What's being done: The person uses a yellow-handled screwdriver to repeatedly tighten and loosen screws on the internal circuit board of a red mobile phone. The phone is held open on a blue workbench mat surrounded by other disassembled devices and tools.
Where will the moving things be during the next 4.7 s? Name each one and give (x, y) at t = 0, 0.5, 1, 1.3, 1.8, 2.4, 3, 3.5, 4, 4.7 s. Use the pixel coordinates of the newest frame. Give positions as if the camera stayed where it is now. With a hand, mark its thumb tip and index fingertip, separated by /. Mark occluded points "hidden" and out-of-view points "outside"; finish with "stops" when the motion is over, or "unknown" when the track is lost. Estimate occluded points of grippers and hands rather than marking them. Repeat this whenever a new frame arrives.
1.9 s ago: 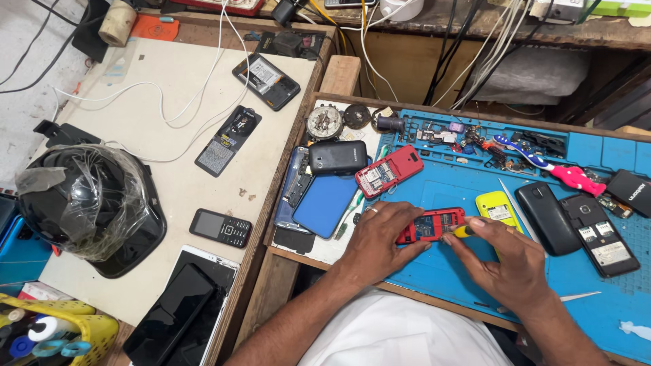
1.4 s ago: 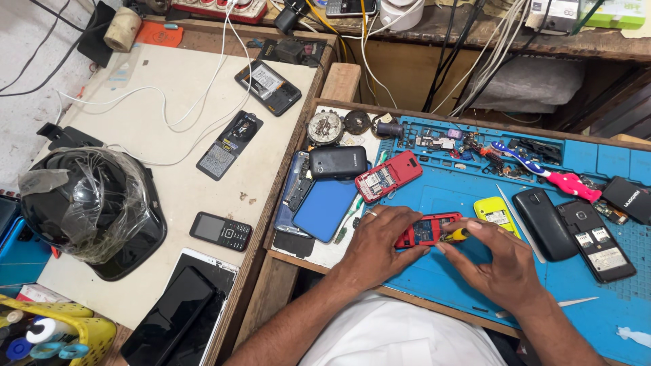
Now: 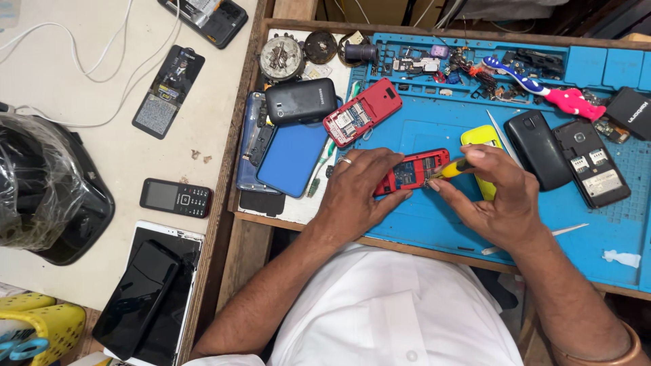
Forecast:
yellow-handled screwdriver: (453, 169) (444, 173) (469, 157) (457, 160) (452, 161) (441, 176) (444, 172) (442, 173) (442, 174) (446, 170)
right hand: (438, 185)/(475, 153) (432, 185)/(468, 157) (452, 176)/(502, 138) (442, 179)/(482, 138) (437, 180)/(477, 140) (422, 187)/(461, 163) (429, 186)/(463, 158) (430, 188)/(460, 157) (431, 188)/(457, 158) (432, 185)/(466, 155)

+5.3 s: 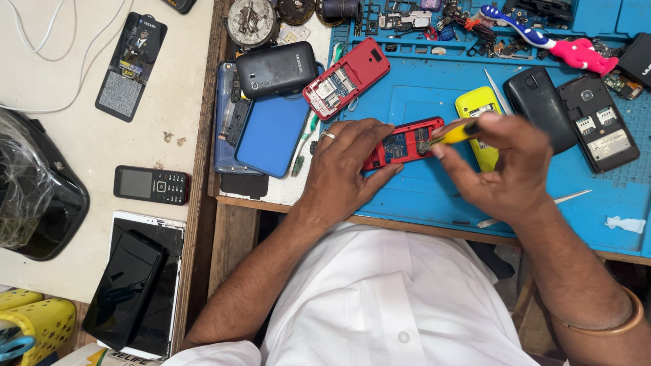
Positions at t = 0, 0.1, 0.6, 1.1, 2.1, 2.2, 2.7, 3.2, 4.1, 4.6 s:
yellow-handled screwdriver: (457, 133) (472, 124) (455, 132) (450, 135) (436, 142) (435, 141) (432, 140) (437, 134) (437, 154) (432, 152)
red phone with exposed circuit board: (403, 143) (404, 143) (404, 142) (405, 140) (404, 133) (403, 133) (403, 132) (404, 130) hidden hidden
right hand: (440, 148)/(489, 114) (449, 143)/(506, 107) (437, 147)/(488, 105) (436, 151)/(481, 111) (415, 151)/(452, 132) (416, 149)/(451, 131) (418, 149)/(442, 129) (416, 153)/(449, 122) (399, 210)/(435, 143) (399, 211)/(436, 148)

